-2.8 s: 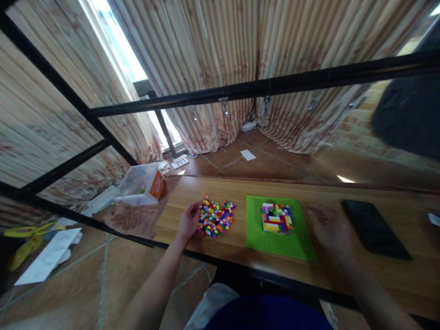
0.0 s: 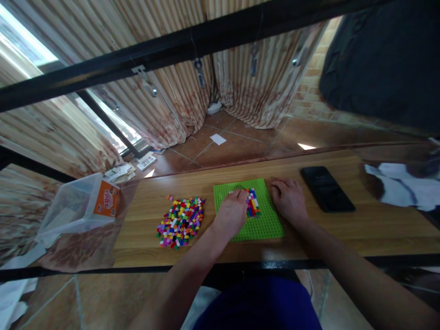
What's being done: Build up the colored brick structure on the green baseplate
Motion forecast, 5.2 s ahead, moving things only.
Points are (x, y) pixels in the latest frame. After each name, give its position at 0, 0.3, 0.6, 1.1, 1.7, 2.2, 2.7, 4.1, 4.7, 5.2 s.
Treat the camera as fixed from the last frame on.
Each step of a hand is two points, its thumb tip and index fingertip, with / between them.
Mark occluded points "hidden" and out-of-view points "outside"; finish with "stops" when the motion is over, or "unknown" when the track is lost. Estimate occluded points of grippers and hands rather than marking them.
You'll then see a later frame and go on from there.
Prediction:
left hand: (245, 203)/(250, 200) (248, 201)/(251, 201) (245, 203)/(244, 190) (246, 195)/(241, 184) (248, 196)/(242, 185) (199, 211)/(200, 204) (189, 216)/(190, 214) (235, 198)/(236, 193) (235, 197)/(237, 188) (229, 195)/(228, 186)

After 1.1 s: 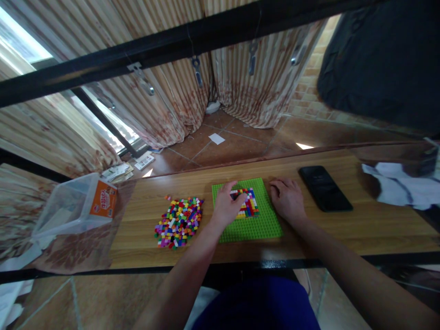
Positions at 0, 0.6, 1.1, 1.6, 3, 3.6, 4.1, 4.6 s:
left hand: (244, 194)/(240, 183) (246, 196)/(240, 185) (198, 211)/(198, 204) (187, 216)/(188, 214) (234, 198)/(235, 192) (234, 196)/(235, 188) (228, 195)/(227, 186) (233, 197)/(235, 187)

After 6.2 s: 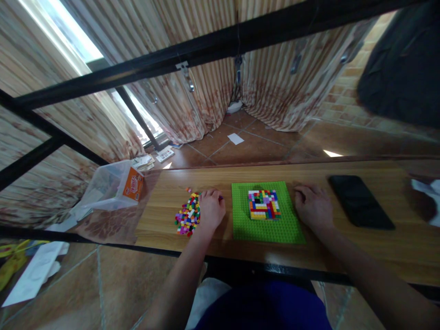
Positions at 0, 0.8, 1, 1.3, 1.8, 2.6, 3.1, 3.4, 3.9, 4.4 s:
left hand: (220, 200)/(223, 198) (251, 196)/(254, 194) (253, 196)/(257, 195) (251, 196)/(256, 195) (251, 196)/(255, 188) (252, 194)/(256, 189) (253, 193)/(257, 191) (250, 192)/(254, 189) (210, 202)/(216, 200) (219, 201)/(222, 203)

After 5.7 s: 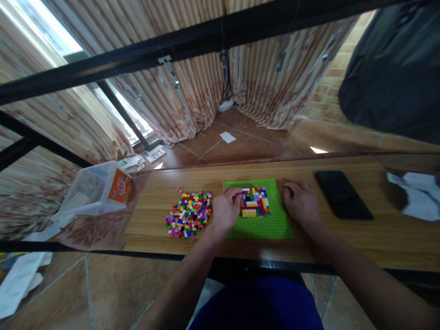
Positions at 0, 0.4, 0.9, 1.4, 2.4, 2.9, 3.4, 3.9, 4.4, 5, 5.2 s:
small white toy brick: hidden hidden hidden hidden (209, 196) (210, 196) (236, 198) (249, 192) (248, 193) hidden hidden
left hand: (239, 195)/(244, 194) (238, 196)/(241, 189) (238, 193)/(242, 189) (239, 193)/(244, 189) (202, 203)/(207, 204) (207, 199)/(208, 200) (235, 200)/(238, 199) (249, 195)/(250, 196) (248, 196)/(249, 194) (245, 194)/(245, 184) (247, 196)/(249, 185)

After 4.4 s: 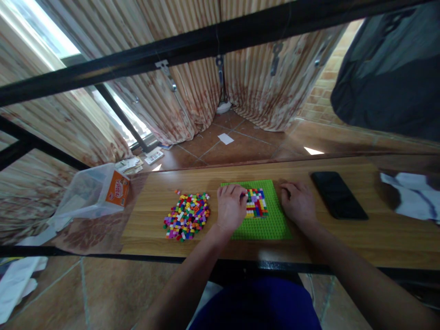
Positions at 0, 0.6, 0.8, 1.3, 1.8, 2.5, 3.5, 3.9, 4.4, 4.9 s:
small white toy brick: hidden hidden hidden hidden hidden (208, 198) (228, 197) (238, 197) (246, 191) (244, 192)
left hand: (245, 198)/(247, 196) (243, 195)/(243, 185) (245, 197)/(247, 187) (245, 197)/(248, 188) (244, 197)/(248, 187) (210, 198)/(213, 191) (215, 198)/(219, 199) (236, 198)/(241, 201) (241, 198)/(248, 195) (240, 197)/(246, 190)

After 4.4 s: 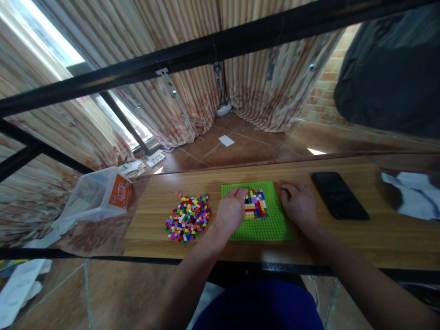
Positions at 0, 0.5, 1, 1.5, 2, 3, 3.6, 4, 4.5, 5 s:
small pink toy brick: hidden hidden hidden hidden hidden hidden hidden (230, 200) (241, 197) (239, 198)
left hand: (241, 199)/(249, 196) (241, 198)/(246, 191) (234, 197)/(234, 189) (242, 198)/(243, 189) (243, 198)/(246, 190) (206, 198)/(208, 198) (209, 196)/(211, 197) (228, 202)/(232, 201) (239, 199)/(243, 199) (238, 200)/(240, 195)

